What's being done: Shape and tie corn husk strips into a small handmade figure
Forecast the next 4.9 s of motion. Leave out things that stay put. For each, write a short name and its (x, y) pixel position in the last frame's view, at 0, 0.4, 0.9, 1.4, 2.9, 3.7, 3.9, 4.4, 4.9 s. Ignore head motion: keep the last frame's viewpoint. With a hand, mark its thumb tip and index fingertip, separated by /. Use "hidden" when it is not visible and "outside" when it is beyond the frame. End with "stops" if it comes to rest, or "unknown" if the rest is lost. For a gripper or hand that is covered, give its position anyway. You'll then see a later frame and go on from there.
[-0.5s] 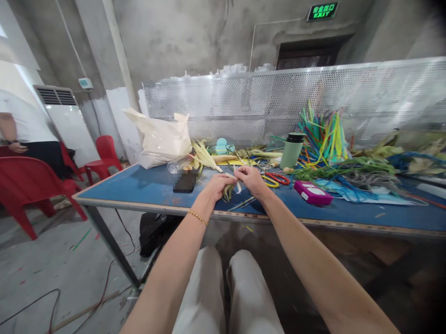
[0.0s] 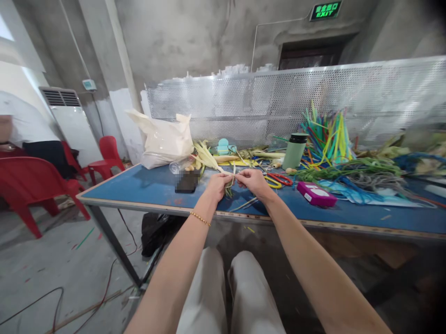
left hand: (239, 173)/(233, 177) (242, 173)/(233, 178) (240, 172)/(233, 178) (230, 173)/(228, 173) (234, 175)/(231, 174) (231, 170)/(225, 172) stops
right hand: (232, 176)/(237, 181) (234, 177)/(236, 180) (233, 177)/(236, 181) (240, 173)/(234, 171) (234, 176)/(232, 178) (237, 174)/(232, 173) (225, 181)/(221, 182) (225, 181)/(222, 183) (230, 172)/(233, 175)

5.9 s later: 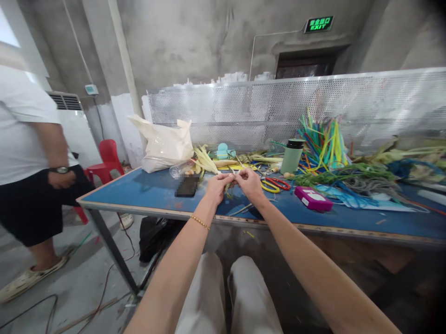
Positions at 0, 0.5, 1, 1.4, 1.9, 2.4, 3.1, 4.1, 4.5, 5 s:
right hand: (234, 175)/(239, 177) (235, 175)/(238, 183) (237, 178)/(238, 183) (234, 180)/(235, 184) (229, 181)/(232, 186) (235, 177)/(237, 181) (232, 181)/(236, 184) (233, 181)/(233, 183) (235, 179)/(236, 183) (237, 179)/(236, 181)

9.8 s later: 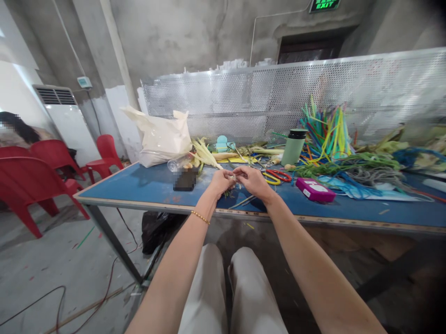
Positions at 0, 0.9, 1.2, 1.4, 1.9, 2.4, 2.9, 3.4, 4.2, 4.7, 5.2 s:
left hand: (239, 181)/(235, 176) (240, 180)/(235, 174) (240, 179)/(234, 175) (241, 180)/(232, 174) (242, 183)/(235, 177) (243, 182)/(235, 177) (241, 181)/(234, 176) (241, 173)/(233, 175) (244, 176)/(238, 178) (243, 174)/(236, 176) (238, 173)/(234, 175)
right hand: (238, 177)/(232, 175) (238, 175)/(238, 177) (237, 176)/(236, 178) (236, 173)/(236, 178) (239, 175)/(238, 178) (237, 172)/(242, 179) (236, 175)/(237, 179) (237, 173)/(238, 178) (236, 169)/(237, 173) (235, 174)/(242, 179) (239, 173)/(239, 176)

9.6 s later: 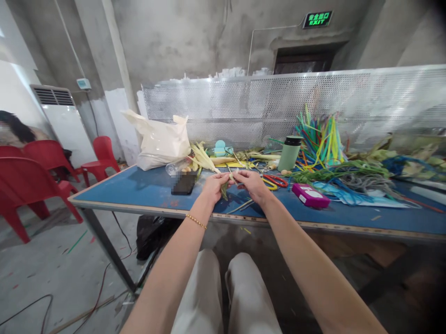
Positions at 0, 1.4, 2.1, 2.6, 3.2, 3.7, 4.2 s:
left hand: (233, 176)/(232, 174) (240, 179)/(237, 182) (233, 179)/(230, 178) (231, 180)/(230, 181) (238, 178)/(233, 180) (240, 177)/(236, 184) (242, 183)/(236, 188)

